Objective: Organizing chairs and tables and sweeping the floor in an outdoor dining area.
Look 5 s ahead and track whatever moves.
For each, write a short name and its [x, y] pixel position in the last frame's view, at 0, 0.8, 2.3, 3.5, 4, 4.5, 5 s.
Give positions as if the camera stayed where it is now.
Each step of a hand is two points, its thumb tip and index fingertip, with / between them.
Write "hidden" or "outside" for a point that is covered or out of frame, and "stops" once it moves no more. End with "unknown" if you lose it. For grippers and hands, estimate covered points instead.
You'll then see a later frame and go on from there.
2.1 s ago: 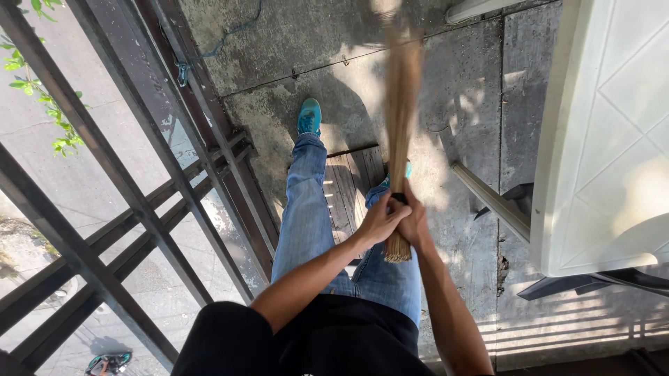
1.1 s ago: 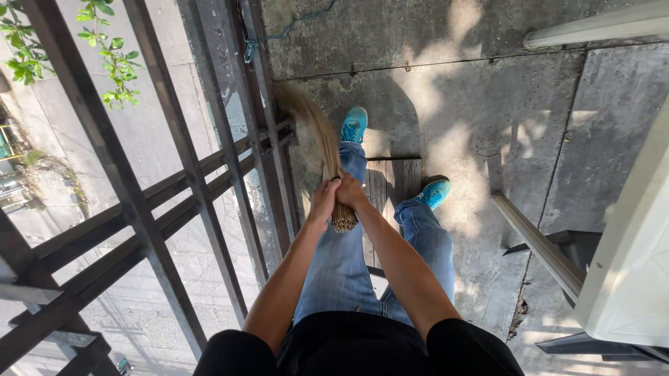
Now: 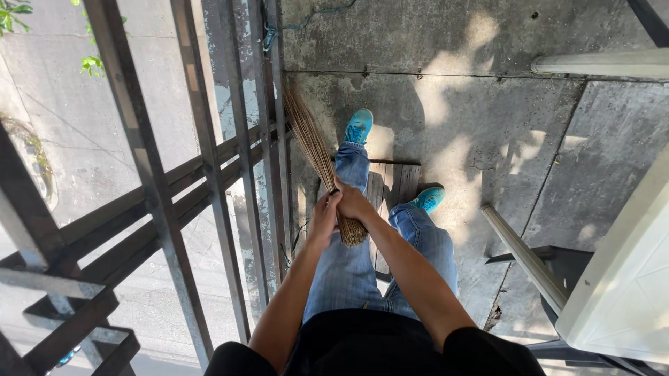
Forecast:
stick broom: [322, 165] [465, 161] [514, 201] [536, 201] [542, 180] [540, 203] [518, 227]
left hand: [339, 195]/[340, 196] [473, 219]/[462, 210] [508, 224]/[489, 208] [522, 198]/[513, 182] [525, 187]/[511, 176] [531, 212]/[514, 202] [501, 214]/[510, 191]
right hand: [332, 196]/[338, 174] [451, 213]/[465, 195] [478, 197]/[479, 196] [520, 182]/[511, 200] [517, 163]/[516, 173] [526, 189]/[522, 191] [516, 216]/[509, 222]

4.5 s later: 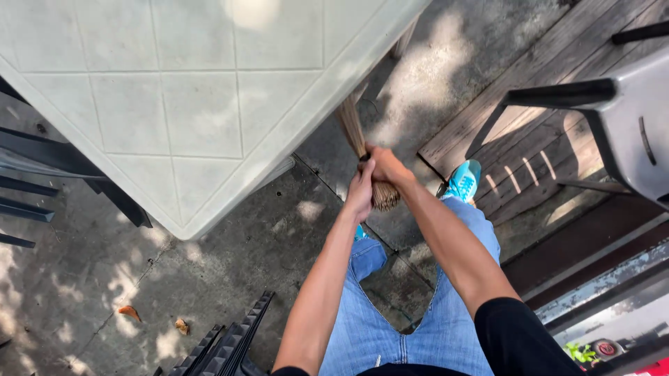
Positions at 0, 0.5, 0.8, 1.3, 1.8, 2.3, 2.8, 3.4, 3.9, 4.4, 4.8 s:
stick broom: [356, 141] [391, 111] [365, 173] [491, 172] [326, 216] [324, 233] [381, 206] [285, 277] [259, 316] [231, 359] [221, 372]
left hand: [370, 161]/[376, 158] [398, 254]/[375, 233] [387, 260]/[364, 250] [483, 244]/[462, 228] [340, 252]/[331, 243] [337, 260]/[334, 256] [386, 271]/[379, 258] [286, 345]/[296, 318] [274, 374]/[275, 366] [270, 351]/[265, 334] outside
right hand: [359, 165]/[362, 151] [384, 134]/[394, 120] [381, 205]/[378, 178] [463, 238]/[490, 220] [339, 253]/[345, 217] [334, 263]/[342, 234] [380, 270]/[397, 242] [322, 284]/[329, 268] unknown

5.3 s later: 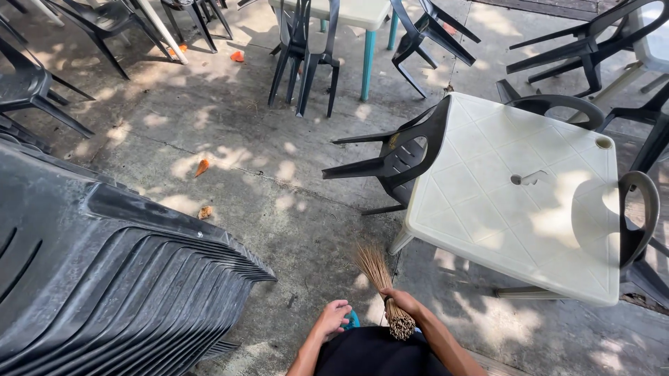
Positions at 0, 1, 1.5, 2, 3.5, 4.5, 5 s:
stick broom: [385, 290] [362, 221] [351, 221] [351, 296] [362, 266] [349, 253] [304, 304]
left hand: [350, 305]/[346, 300] [365, 219]/[374, 227] [366, 227]/[365, 231] [369, 294]/[376, 299] [374, 278]/[377, 277] [355, 283]/[351, 276] [315, 320]/[319, 318]
right hand: [382, 289]/[383, 303] [365, 221]/[360, 232] [358, 234]/[351, 232] [369, 307]/[367, 310] [372, 284]/[374, 282] [351, 279]/[354, 268] [316, 324]/[318, 317]

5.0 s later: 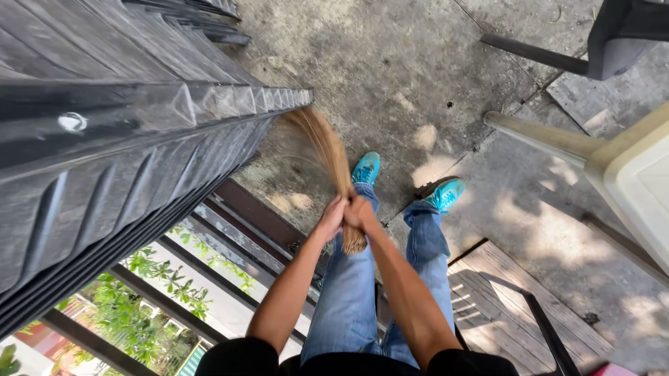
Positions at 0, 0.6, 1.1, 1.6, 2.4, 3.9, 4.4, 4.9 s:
stick broom: [337, 167] [324, 213] [410, 172] [304, 183] [282, 207] [506, 211] [550, 213] [592, 183]
left hand: [345, 198]/[352, 192] [350, 246]/[348, 230] [418, 215]/[417, 195] [329, 216]/[331, 207] [304, 231]/[302, 219] [511, 248]/[506, 243] [503, 176]/[494, 155] outside
right hand: [345, 201]/[350, 187] [346, 251]/[344, 231] [418, 217]/[422, 192] [327, 217]/[327, 199] [309, 234]/[304, 210] [502, 243]/[505, 225] [543, 236]/[524, 232] [602, 197]/[562, 192]

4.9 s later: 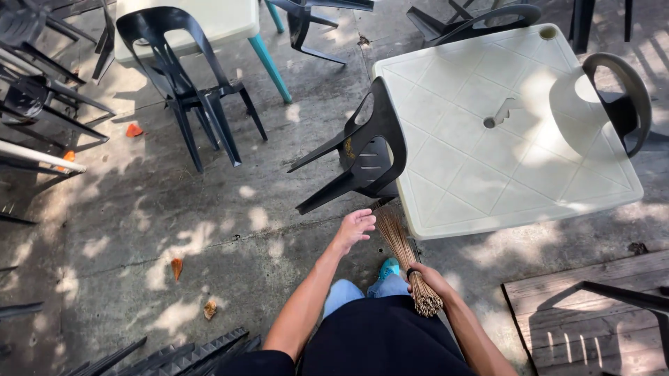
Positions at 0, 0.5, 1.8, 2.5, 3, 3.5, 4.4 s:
stick broom: [406, 261] [394, 249] [408, 343] [358, 265] [335, 218] [350, 190] [337, 202]
black plastic chair: [368, 155] [370, 141] [235, 189] [240, 183] stops
left hand: [374, 216]/[370, 209] [399, 146]/[386, 144] [162, 205]/[171, 212] [343, 287]/[340, 291] [319, 231]/[320, 235] [335, 199]/[333, 203] [322, 219]/[325, 220]
right hand: [411, 263]/[407, 271] [392, 257]/[389, 261] [378, 342]/[388, 353] [329, 282]/[342, 284] [311, 228]/[324, 235] [327, 194]/[333, 197] [311, 221]/[326, 222]

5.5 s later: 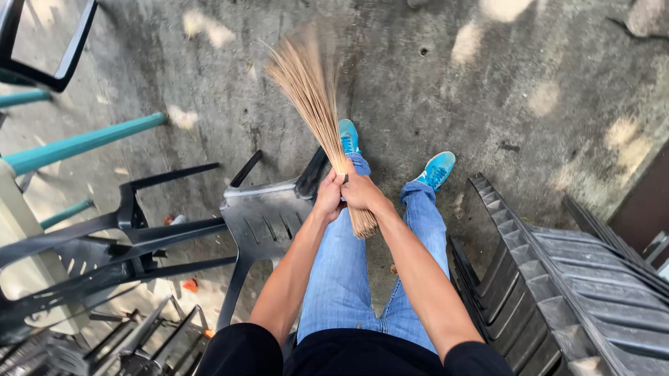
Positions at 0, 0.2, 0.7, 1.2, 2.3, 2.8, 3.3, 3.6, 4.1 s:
stick broom: [329, 141] [355, 148] [294, 155] [336, 117] [342, 91] [329, 85] [311, 70] [290, 61] [303, 46]
left hand: [345, 173]/[351, 162] [367, 206]/[365, 187] [303, 188]/[309, 183] [347, 167]/[345, 150] [358, 128]/[345, 109] [346, 122]/[344, 109] [342, 96]/[345, 91] [318, 97]/[311, 85] [318, 76]/[321, 66]
right hand: [343, 186]/[351, 157] [362, 219]/[373, 191] [304, 204]/[304, 201] [341, 191]/[350, 156] [337, 134]/[339, 107] [329, 127]/[335, 104] [314, 102]/[313, 80] [307, 103]/[300, 65] [319, 74]/[317, 39]

